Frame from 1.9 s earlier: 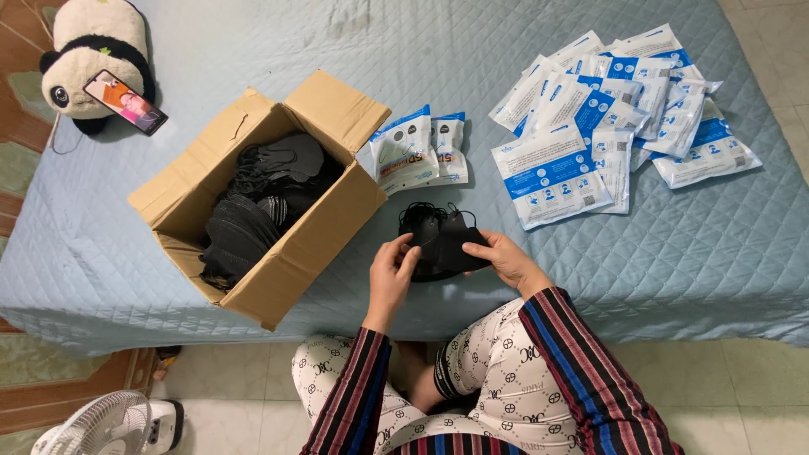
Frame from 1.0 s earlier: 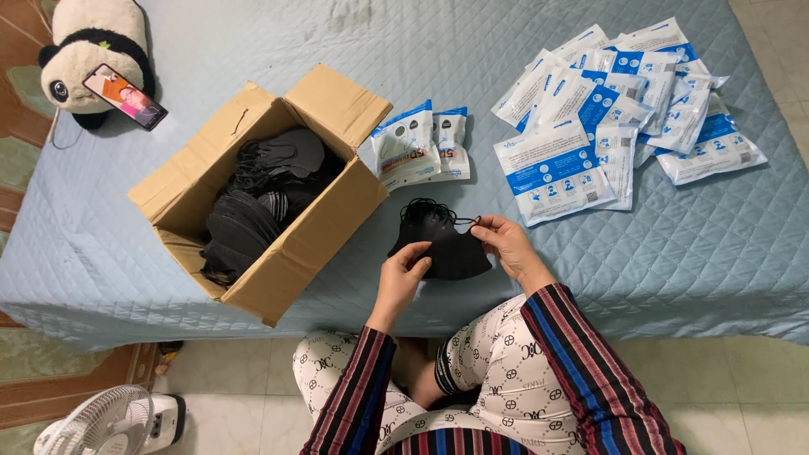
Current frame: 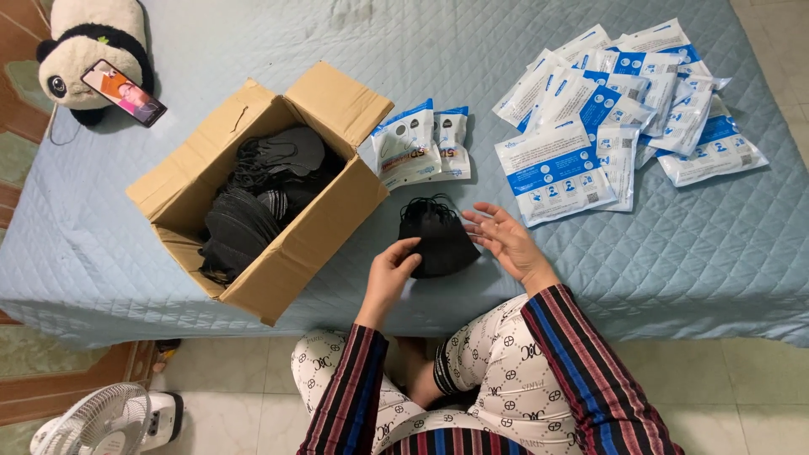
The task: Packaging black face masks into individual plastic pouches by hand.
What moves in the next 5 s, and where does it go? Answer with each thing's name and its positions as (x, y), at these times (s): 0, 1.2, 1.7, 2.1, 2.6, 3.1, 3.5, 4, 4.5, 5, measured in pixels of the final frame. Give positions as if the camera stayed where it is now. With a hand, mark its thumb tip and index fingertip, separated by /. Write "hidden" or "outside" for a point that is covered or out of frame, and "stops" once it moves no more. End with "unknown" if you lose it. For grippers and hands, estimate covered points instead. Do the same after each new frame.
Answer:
stack of black face masks: (434, 235) (438, 251) (444, 252) (450, 256) (463, 270) (456, 284) (452, 252) (441, 243) (437, 247) (418, 251)
left hand: (417, 260)/(417, 241) (437, 264)/(418, 253) (446, 263)/(431, 254) (448, 270)/(425, 234) (469, 276)/(469, 224) (462, 286)/(449, 257) (448, 268)/(438, 246) (444, 253)/(433, 236) (439, 265)/(432, 248) (423, 259)/(410, 247)
right hand: (483, 223)/(478, 205) (455, 250)/(459, 223) (452, 251)/(457, 221) (457, 251)/(454, 242) (460, 258)/(460, 254) (452, 265)/(450, 261) (456, 260)/(453, 229) (456, 261)/(453, 230) (448, 266)/(448, 242) (506, 225)/(527, 190)

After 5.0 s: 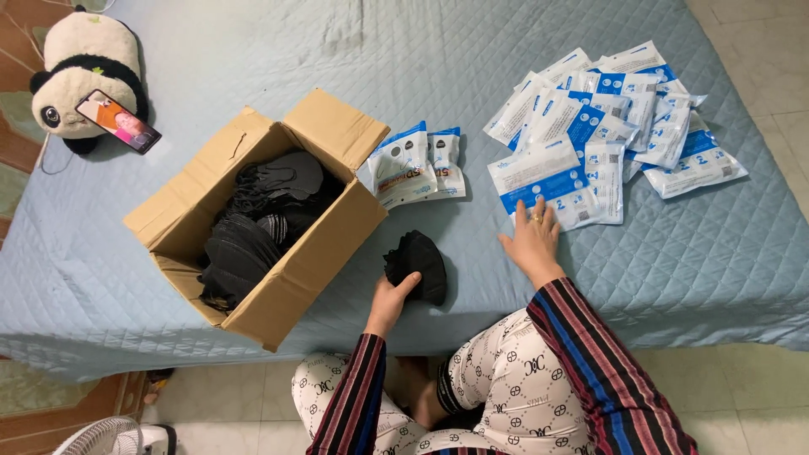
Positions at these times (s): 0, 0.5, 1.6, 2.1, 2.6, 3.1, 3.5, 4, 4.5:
stack of black face masks: (418, 267) (418, 267) (418, 266) (417, 270) (435, 292) (428, 289) (434, 290) (440, 300) (439, 301)
white and blue plastic pouch: (544, 188) (520, 219) (516, 185) (477, 248) (465, 243) (476, 245) (465, 239) (465, 250) (464, 250)
left hand: (422, 274)/(408, 262) (422, 275)/(408, 262) (423, 274)/(411, 263) (423, 278)/(409, 263) (427, 296)/(422, 275) (421, 292)/(420, 278) (435, 282)/(422, 262) (438, 275)/(435, 279) (444, 278)/(441, 277)
right hand: (501, 237)/(521, 203) (496, 198)/(491, 187) (533, 198)/(540, 196) (456, 267)/(461, 263) (452, 271)/(453, 267) (455, 265)/(460, 264) (448, 275)/(455, 272) (442, 273)/(450, 272) (443, 271)/(451, 275)

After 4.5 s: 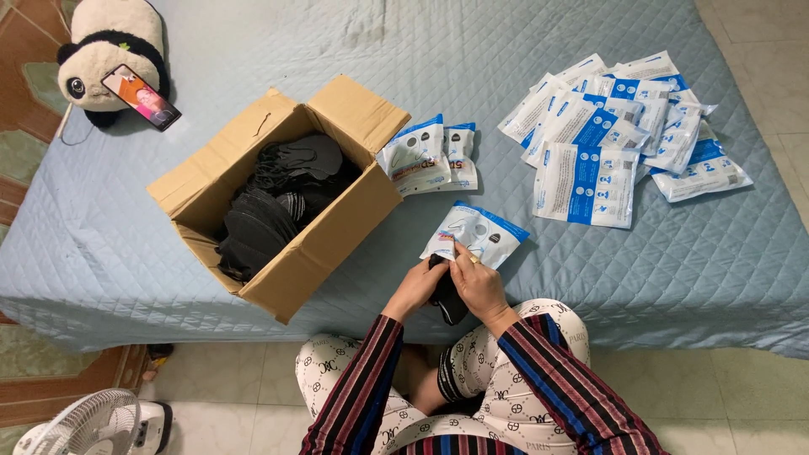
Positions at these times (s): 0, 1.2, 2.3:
stack of black face masks: (446, 289) (439, 280) (435, 254)
left hand: (453, 266)/(448, 267) (426, 252)/(428, 257) (448, 275)/(447, 268)

